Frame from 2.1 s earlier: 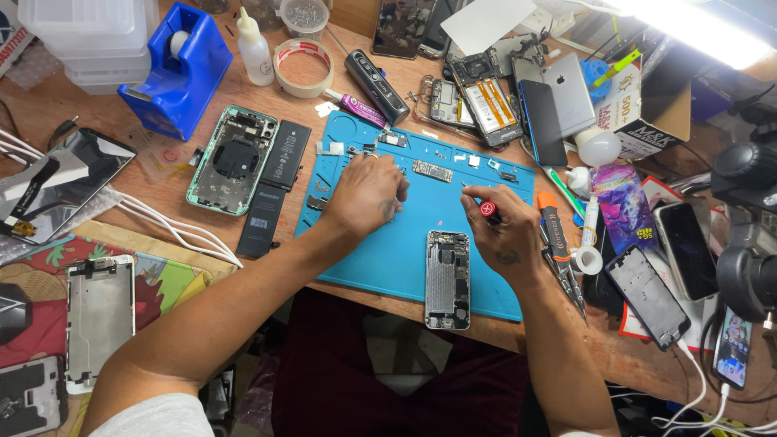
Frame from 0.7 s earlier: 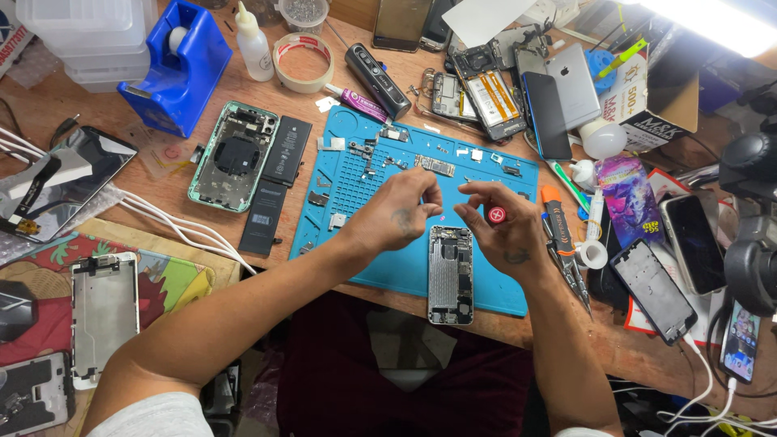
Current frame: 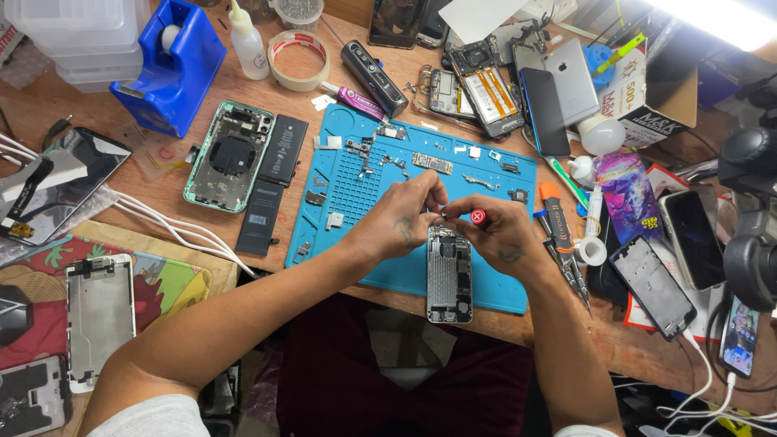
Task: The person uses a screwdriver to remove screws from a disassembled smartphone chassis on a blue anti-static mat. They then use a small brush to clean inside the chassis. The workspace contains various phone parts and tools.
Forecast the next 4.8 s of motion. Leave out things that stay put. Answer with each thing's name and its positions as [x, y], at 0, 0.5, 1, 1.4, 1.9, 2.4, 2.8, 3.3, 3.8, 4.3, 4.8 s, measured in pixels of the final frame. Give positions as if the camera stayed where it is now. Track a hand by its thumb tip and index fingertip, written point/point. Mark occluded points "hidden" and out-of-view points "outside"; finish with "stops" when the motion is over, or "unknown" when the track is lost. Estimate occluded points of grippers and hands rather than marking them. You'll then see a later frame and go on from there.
red-capped precision screwdriver: [480, 218] [479, 217] [467, 220] [467, 219] [468, 218] [468, 216] [469, 215] [465, 218] [459, 223] [469, 216] [470, 212]
left hand: [441, 216]/[440, 205] [423, 224]/[420, 211] [424, 225]/[422, 217] [425, 226]/[422, 216] [426, 227]/[423, 217] [427, 227]/[422, 219] [425, 226]/[421, 217] [424, 226]/[421, 217] [424, 227]/[421, 217] [425, 225]/[422, 218] [436, 222]/[420, 218]

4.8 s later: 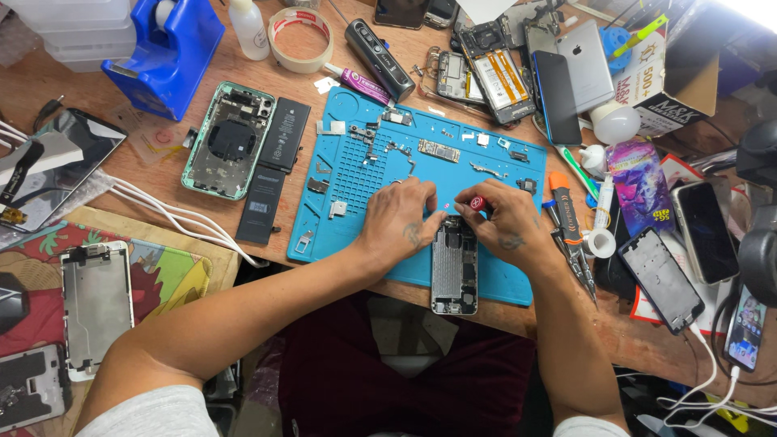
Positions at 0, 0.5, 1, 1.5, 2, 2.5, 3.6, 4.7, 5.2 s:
red-capped precision screwdriver: [480, 205] [479, 204] [483, 201] [484, 201] [492, 192] [537, 182] [470, 179] [455, 184] [445, 181]
left hand: [444, 214]/[428, 209] [446, 218]/[428, 210] [446, 218]/[428, 212] [446, 217]/[429, 211] [443, 206]/[428, 209] [440, 202]/[427, 212] [421, 283]/[427, 245] [406, 262]/[418, 236] [404, 259]/[419, 237]
right hand: [457, 209]/[459, 200] [458, 207]/[460, 198] [461, 202]/[465, 197] [461, 202]/[465, 196] [473, 189]/[471, 185] [515, 169]/[502, 174] [464, 179]/[483, 162] [448, 184]/[466, 171] [439, 184]/[455, 173]

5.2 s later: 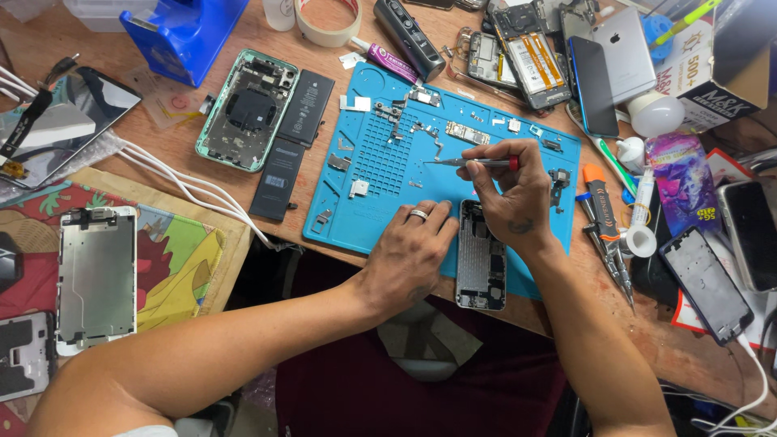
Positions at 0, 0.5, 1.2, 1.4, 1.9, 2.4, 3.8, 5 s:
red-capped precision screwdriver: [478, 163] [488, 162] [522, 189] [521, 187] [519, 186] [526, 191] [505, 190] [505, 192]
left hand: [429, 246]/[447, 222] [431, 247]/[448, 223] [439, 258]/[458, 218] [446, 258]/[458, 219] [447, 246]/[455, 212] [446, 231]/[442, 201] [447, 226]/[440, 217] [446, 222]/[437, 223]
right hand: [471, 166]/[490, 154] [482, 164]/[506, 153] [521, 184]/[538, 172] [516, 183]/[534, 169] [514, 185]/[532, 170] [514, 190]/[535, 170] [504, 184]/[521, 158] [502, 191]/[521, 169]

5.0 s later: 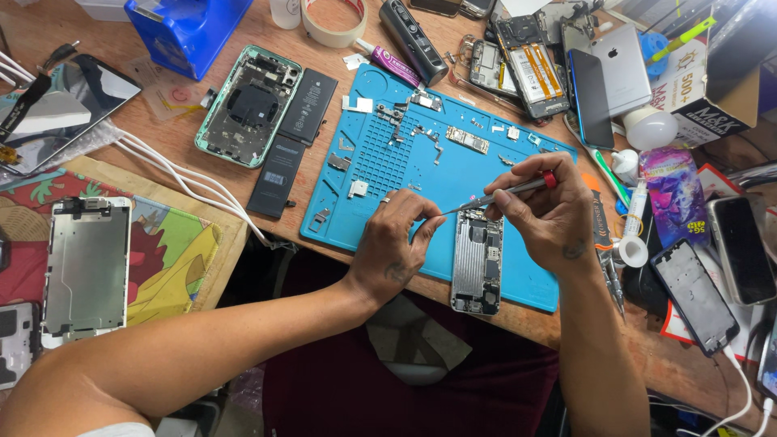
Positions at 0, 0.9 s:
right hand: [501, 193]/[520, 172] [512, 186]/[538, 167]

